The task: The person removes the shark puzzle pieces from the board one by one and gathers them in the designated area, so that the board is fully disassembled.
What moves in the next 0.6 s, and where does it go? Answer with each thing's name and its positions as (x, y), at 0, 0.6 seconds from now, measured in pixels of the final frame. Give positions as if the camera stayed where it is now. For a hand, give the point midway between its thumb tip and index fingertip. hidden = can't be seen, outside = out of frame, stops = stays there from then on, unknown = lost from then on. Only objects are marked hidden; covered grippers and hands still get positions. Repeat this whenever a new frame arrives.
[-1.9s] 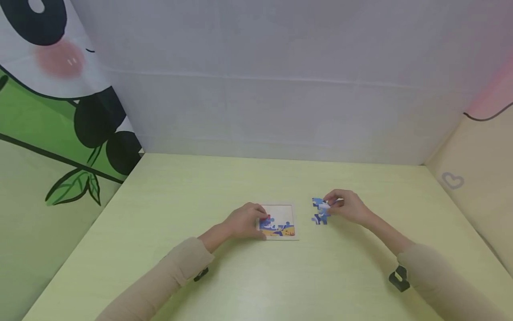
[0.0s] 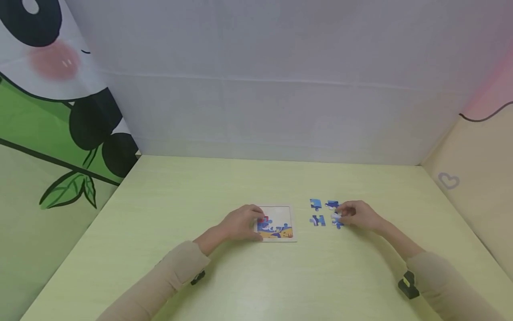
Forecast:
right hand: (330, 216) (294, 213)

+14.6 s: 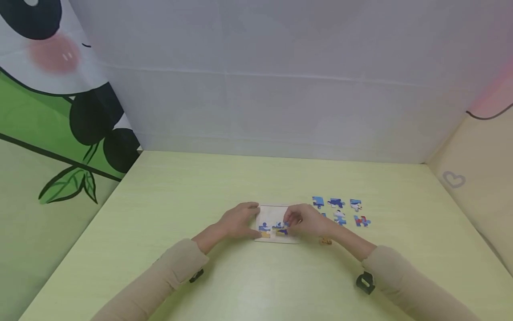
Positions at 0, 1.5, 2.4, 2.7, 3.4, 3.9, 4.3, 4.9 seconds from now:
blue and sandy edge puzzle piece: (281, 230) (343, 237) stops
right hand: (279, 227) (340, 234) (339, 234) (321, 224) (264, 223) (259, 228) stops

